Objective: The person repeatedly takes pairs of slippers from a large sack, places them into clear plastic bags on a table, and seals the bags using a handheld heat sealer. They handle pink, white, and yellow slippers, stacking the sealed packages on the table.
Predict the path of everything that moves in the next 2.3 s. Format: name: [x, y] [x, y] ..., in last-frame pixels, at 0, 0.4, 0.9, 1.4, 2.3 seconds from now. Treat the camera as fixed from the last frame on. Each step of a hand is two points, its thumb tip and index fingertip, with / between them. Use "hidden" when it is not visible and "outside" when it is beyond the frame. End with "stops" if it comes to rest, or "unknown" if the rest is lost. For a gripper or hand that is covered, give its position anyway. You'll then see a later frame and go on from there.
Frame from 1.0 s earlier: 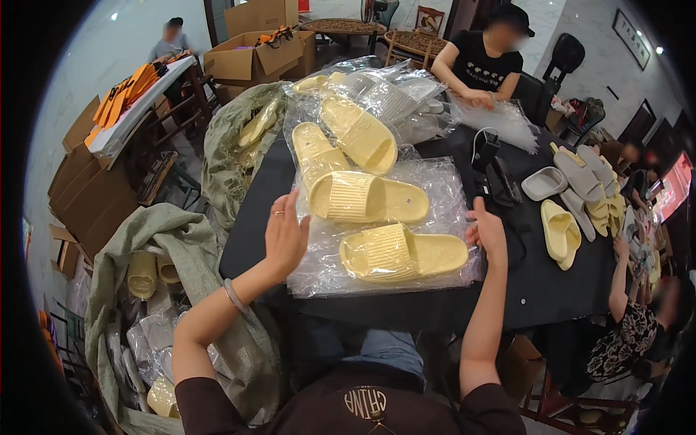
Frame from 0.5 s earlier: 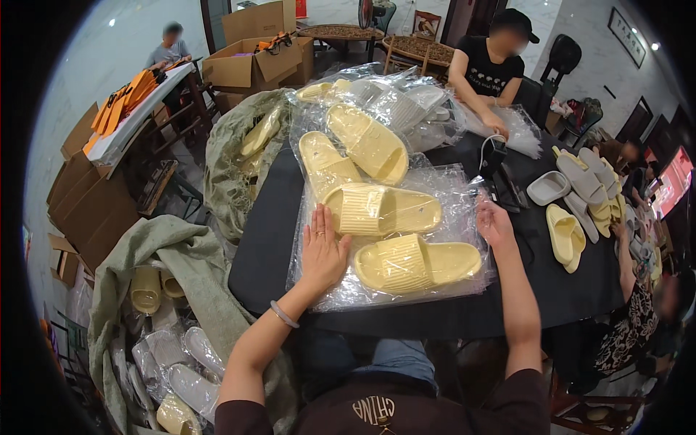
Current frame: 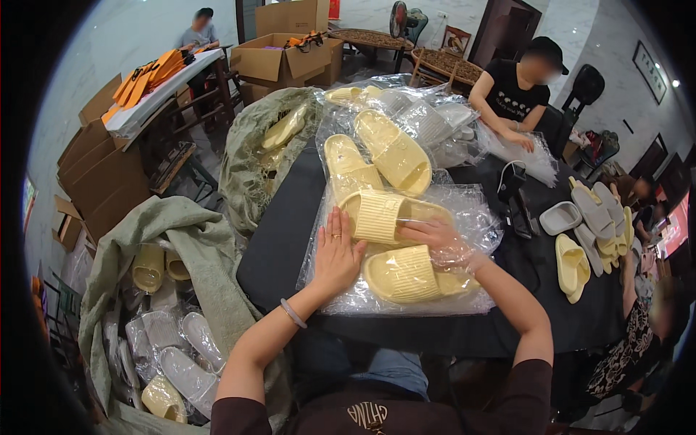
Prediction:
pair of yellow slippers: [408, 246] [469, 243] [529, 206] [376, 270] [417, 262]
clear plastic bag: [402, 248] [405, 250] [416, 246] stops
right hand: [418, 258]/[406, 236] [472, 251]/[467, 241] [541, 215]/[543, 189] [376, 263]/[378, 249] [410, 246]/[418, 237]

